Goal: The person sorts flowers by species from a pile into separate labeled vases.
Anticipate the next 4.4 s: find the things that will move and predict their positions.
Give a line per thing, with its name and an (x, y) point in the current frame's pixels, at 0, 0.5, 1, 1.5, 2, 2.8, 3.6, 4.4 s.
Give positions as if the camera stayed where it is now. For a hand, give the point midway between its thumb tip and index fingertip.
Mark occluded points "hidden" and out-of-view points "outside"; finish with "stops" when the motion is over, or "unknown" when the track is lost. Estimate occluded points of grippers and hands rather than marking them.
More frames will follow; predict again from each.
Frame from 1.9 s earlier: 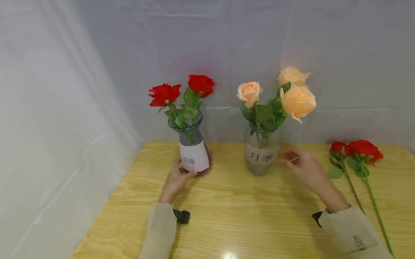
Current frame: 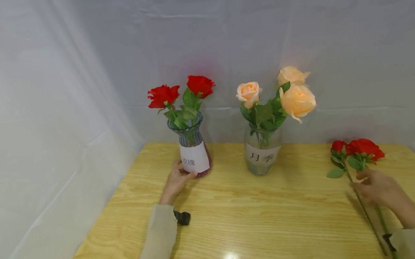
small red rose with dark leaves: (348, 175) (346, 175) (345, 175) (348, 165) (352, 153) (355, 143) (356, 137) (352, 131)

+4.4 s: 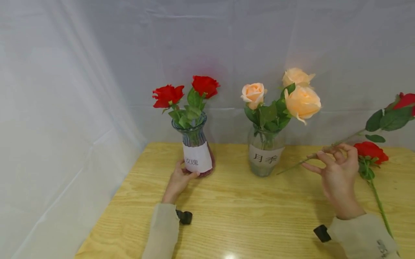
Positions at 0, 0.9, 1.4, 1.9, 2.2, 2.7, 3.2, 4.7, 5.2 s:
small red rose with dark leaves: (357, 133) (343, 131) (336, 132) (326, 129) (316, 124) (293, 112) (263, 101) (199, 111) (199, 111)
right hand: (316, 147) (294, 139) (289, 136) (278, 129) (271, 124) (249, 114) (224, 107) (206, 128) (225, 138)

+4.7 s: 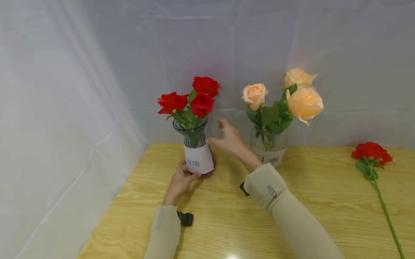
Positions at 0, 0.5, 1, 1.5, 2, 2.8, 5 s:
right hand: (208, 129) (227, 139) (243, 149) (261, 152) (283, 152) (320, 162) unknown

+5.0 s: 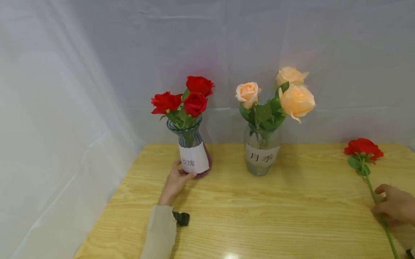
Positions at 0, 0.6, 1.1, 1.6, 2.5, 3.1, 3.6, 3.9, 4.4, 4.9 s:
large red rose with light green stem: hidden hidden hidden (369, 164) (376, 153) (369, 152) (366, 150) (360, 149) (354, 147) (346, 144)

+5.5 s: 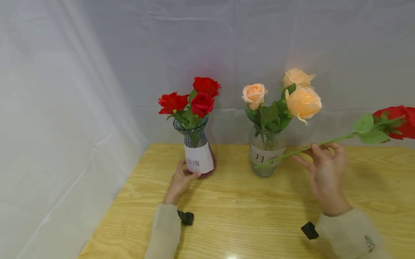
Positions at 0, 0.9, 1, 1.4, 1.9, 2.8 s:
large red rose with light green stem: (341, 138) (324, 133) (320, 132) (308, 128) (290, 117) hidden
right hand: (309, 143) (286, 132) (282, 129) (271, 123) (254, 114) unknown

